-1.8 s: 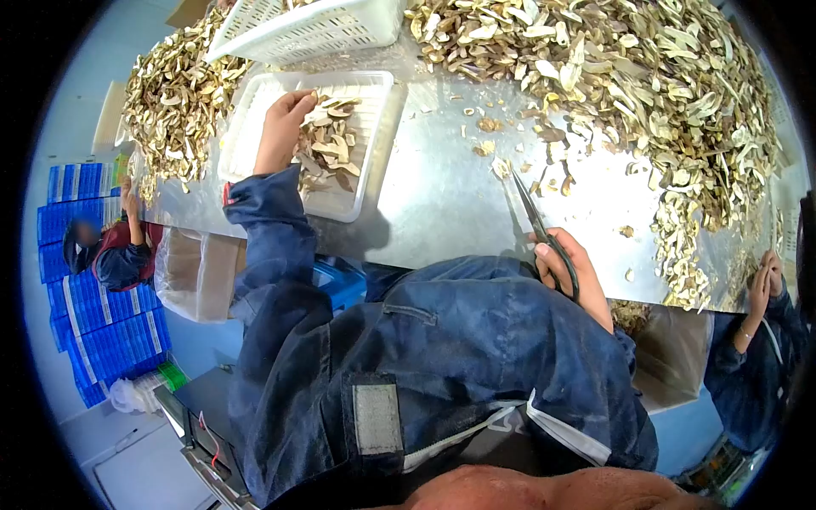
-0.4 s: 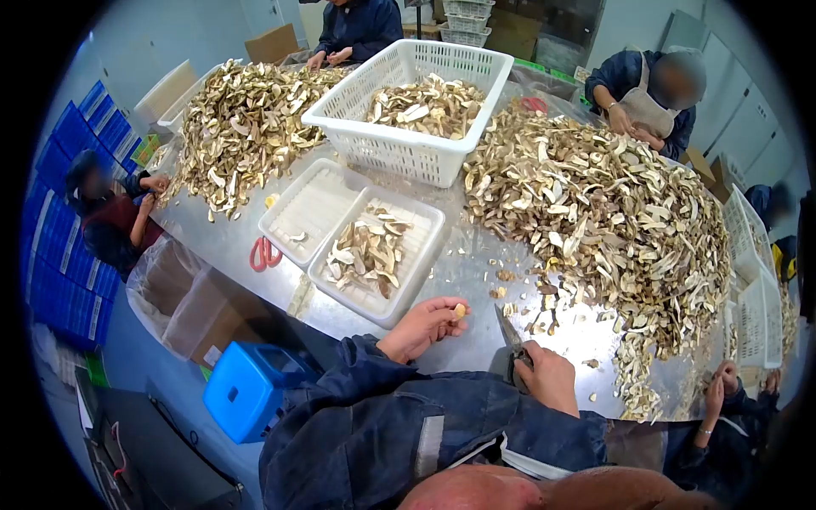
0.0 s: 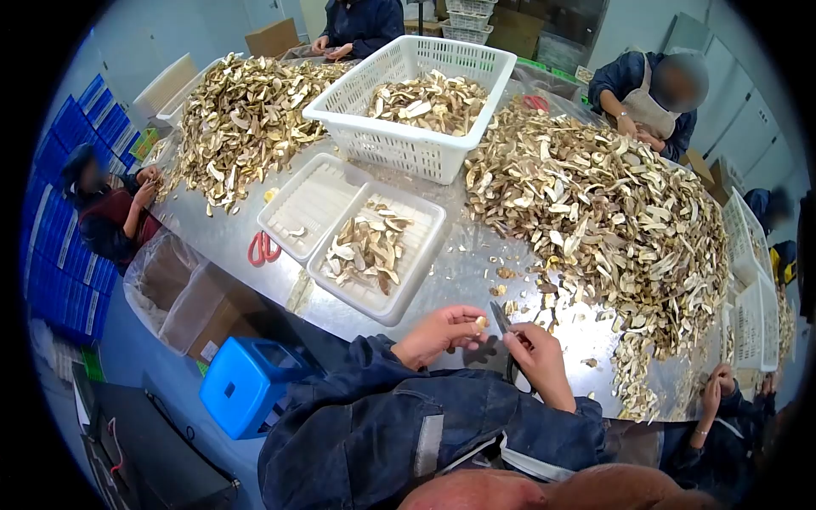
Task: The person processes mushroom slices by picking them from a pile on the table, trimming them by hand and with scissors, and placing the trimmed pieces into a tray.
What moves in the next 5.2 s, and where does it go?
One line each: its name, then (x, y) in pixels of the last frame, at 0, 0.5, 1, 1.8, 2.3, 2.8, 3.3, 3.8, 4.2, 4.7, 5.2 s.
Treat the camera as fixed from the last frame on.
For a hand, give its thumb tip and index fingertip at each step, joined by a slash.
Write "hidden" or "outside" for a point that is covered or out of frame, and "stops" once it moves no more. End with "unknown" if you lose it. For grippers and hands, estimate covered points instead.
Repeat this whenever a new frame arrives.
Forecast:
black-handled scissors: (506, 331) (530, 360) stops
handful of dried mushroom slices: (481, 324) (488, 334) (494, 342) (500, 328) (523, 326) (550, 327) (527, 302) (524, 323) (524, 327) (522, 318) (525, 305)
left hand: (480, 323)/(486, 318) (489, 333)/(492, 327) (490, 331)/(493, 327) (499, 332)/(506, 320) (523, 328)/(528, 315) (547, 332)/(554, 323) (527, 300)/(538, 295) (531, 303)/(541, 309) (533, 309)/(541, 317) (529, 299)/(532, 307) (535, 309)/(537, 305)
right hand: (507, 341)/(512, 331) (495, 328)/(491, 327) (497, 327)/(493, 329) (504, 328)/(503, 328) (561, 334)/(562, 333) (552, 338)/(552, 335) (566, 318)/(572, 319) (587, 325)/(582, 332) (579, 317)/(584, 314) (581, 295)/(586, 298) (558, 315)/(556, 318)

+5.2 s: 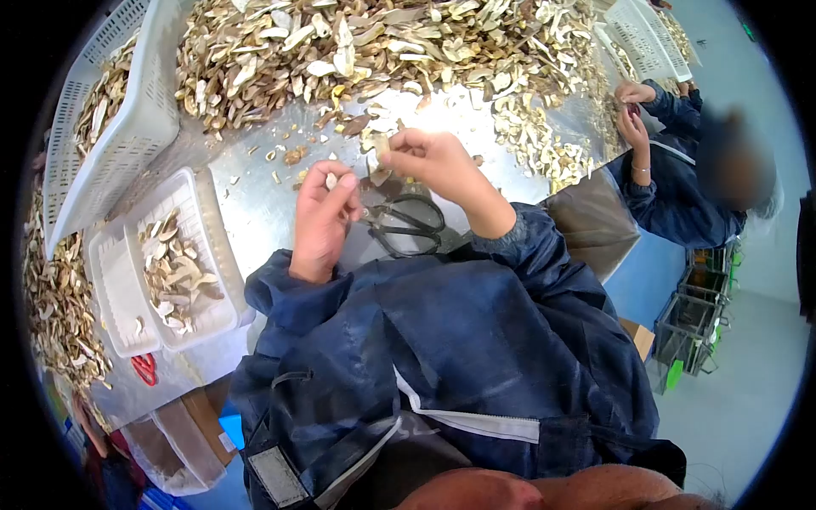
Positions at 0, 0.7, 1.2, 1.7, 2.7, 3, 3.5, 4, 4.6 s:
handful of dried mushroom slices: (333, 184) (365, 205) (366, 209) (367, 211) (369, 203) (352, 212) (355, 210) (355, 213) (363, 212)
left hand: (348, 178)/(348, 168) (389, 204)/(385, 204) (391, 208)/(388, 211) (391, 213)/(389, 213) (365, 187)/(382, 192) (345, 180)/(363, 192) (348, 178)/(373, 181) (348, 177)/(367, 183) (353, 181)/(377, 183)
right hand: (384, 157)/(386, 158) (393, 196)/(393, 196) (391, 202)/(396, 202) (391, 201)/(394, 200) (498, 106)/(510, 112) (488, 119)/(497, 123) (481, 88)/(496, 99) (483, 118)/(477, 124) (501, 101)/(512, 109)

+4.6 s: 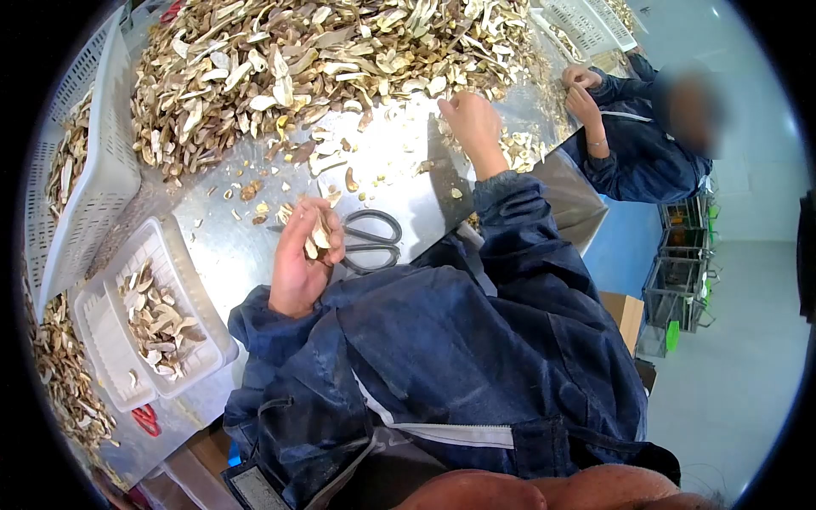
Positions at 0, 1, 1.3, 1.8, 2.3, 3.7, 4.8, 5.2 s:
handful of dried mushroom slices: (318, 235) (299, 223) (324, 228) (314, 232) (312, 237) (309, 234) (300, 233) (303, 218)
yellowish mushroom slice: hidden hidden hidden hidden (467, 104) (317, 204) (299, 201) (317, 207)
left hand: (304, 207)/(327, 204) (318, 215)/(307, 207) (349, 231)/(332, 216) (315, 225)/(324, 203) (318, 219)/(321, 202) (318, 211)/(318, 199) (299, 209)/(299, 195) (327, 218)/(316, 205)
right hand: (440, 103)/(453, 109) (332, 226)/(331, 229) (342, 219)/(343, 224) (435, 124)/(436, 123) (469, 115)/(480, 109) (336, 211)/(326, 203) (363, 180)/(363, 172) (323, 210)/(325, 206)

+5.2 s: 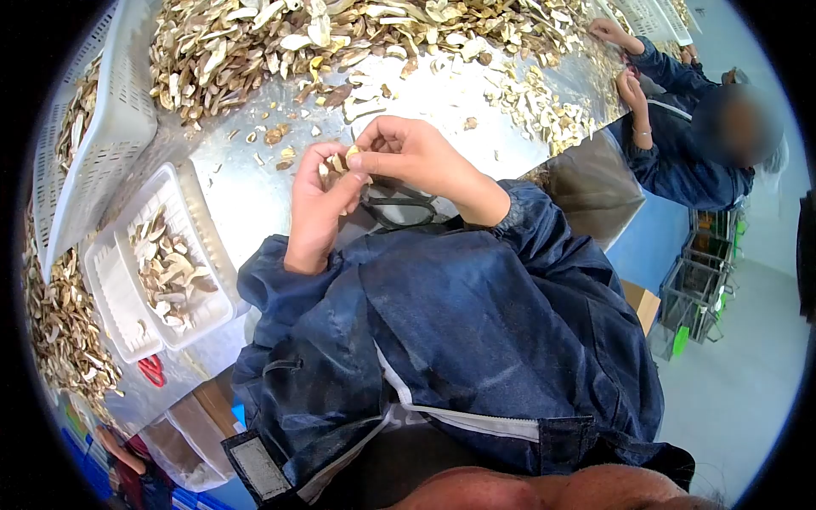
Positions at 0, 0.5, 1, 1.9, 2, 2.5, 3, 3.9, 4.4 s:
black-handled scissors: (389, 204) (389, 204) (389, 204) (389, 204) (389, 204) (389, 204) (389, 204) (389, 204) (373, 186)
handful of dried mushroom slices: (333, 167) (326, 182) (315, 180) (315, 184) (317, 186) (331, 184) (324, 186) (318, 189) (284, 201)
yellowish mushroom slice: (349, 156) (332, 163) hidden hidden hidden hidden hidden hidden hidden
long pale mushroom slice: (365, 110) (365, 110) (365, 110) (365, 110) (365, 110) (365, 110) (365, 109) (331, 148) (281, 162)
left hand: (360, 169)/(348, 153) (332, 163)/(332, 145) (301, 155)/(309, 138) (307, 158)/(312, 144) (308, 158)/(314, 144) (305, 151)/(333, 144) (310, 156)/(325, 143) (310, 156)/(311, 148) (261, 181)/(260, 171)
right hand: (356, 160)/(359, 155) (406, 131)/(411, 123) (375, 155)/(381, 146) (397, 125)/(408, 121) (399, 120)/(406, 121) (372, 139)/(369, 148) (375, 113)/(382, 102) (391, 173)/(392, 158) (397, 202)/(377, 169)

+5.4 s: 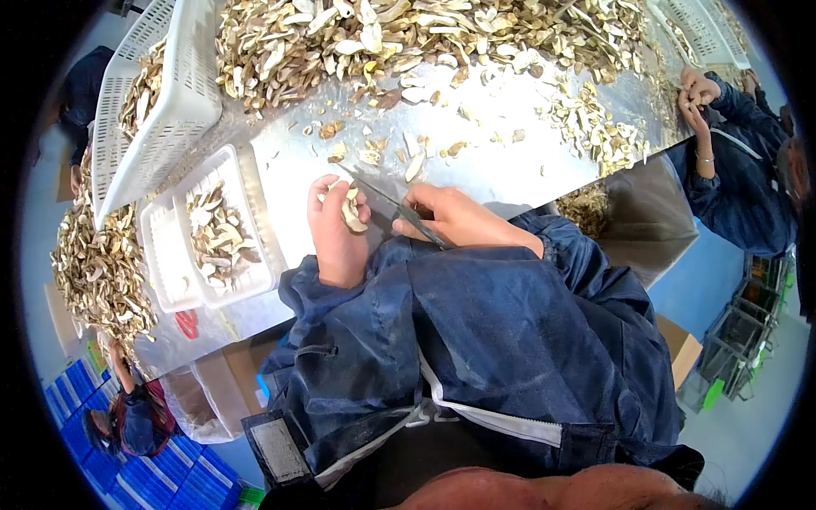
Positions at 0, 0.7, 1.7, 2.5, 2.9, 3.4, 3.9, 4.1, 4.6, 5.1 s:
black-handled scissors: (398, 207) (445, 158) (462, 150) (465, 151) (465, 150) (466, 150) (495, 149) stops
handful of dried mushroom slices: hidden hidden (354, 108) (373, 103) (375, 105) (377, 107) (379, 105) (381, 102) (384, 95) (400, 97)
left hand: (340, 182)/(336, 176) (332, 121)/(322, 105) (345, 104)/(358, 87) (375, 105)/(374, 95) (384, 92)/(379, 94) (379, 98)/(380, 103) (357, 80)/(387, 77) (407, 72)/(396, 94) (381, 89)/(381, 83) (415, 96)/(409, 91)
right hand: (394, 228)/(413, 216) (440, 167)/(440, 178) (457, 158)/(436, 165) (459, 157)/(435, 164) (459, 155)/(437, 163) (460, 155)/(437, 163) (492, 149)/(466, 151) stops

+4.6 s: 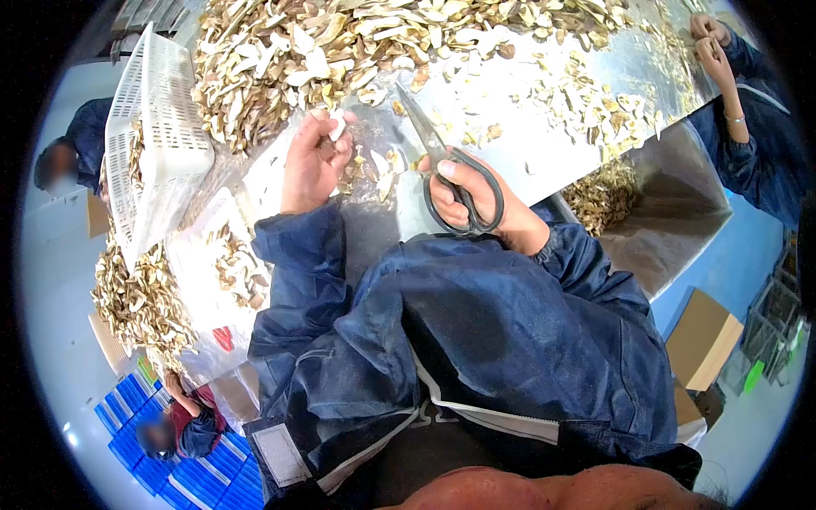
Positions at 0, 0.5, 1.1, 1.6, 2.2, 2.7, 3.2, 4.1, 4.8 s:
handful of dried mushroom slices: (334, 125) (355, 119) (337, 133) (322, 147) (301, 99) (298, 83) (311, 79) (294, 167) (189, 286)
left hand: (330, 120)/(328, 113) (369, 114)/(364, 109) (360, 83)/(350, 73) (331, 125)/(328, 122) (300, 76)/(293, 71) (319, 74)/(297, 68) (336, 72)/(311, 64) (281, 155)/(290, 131) (172, 287)/(171, 263)

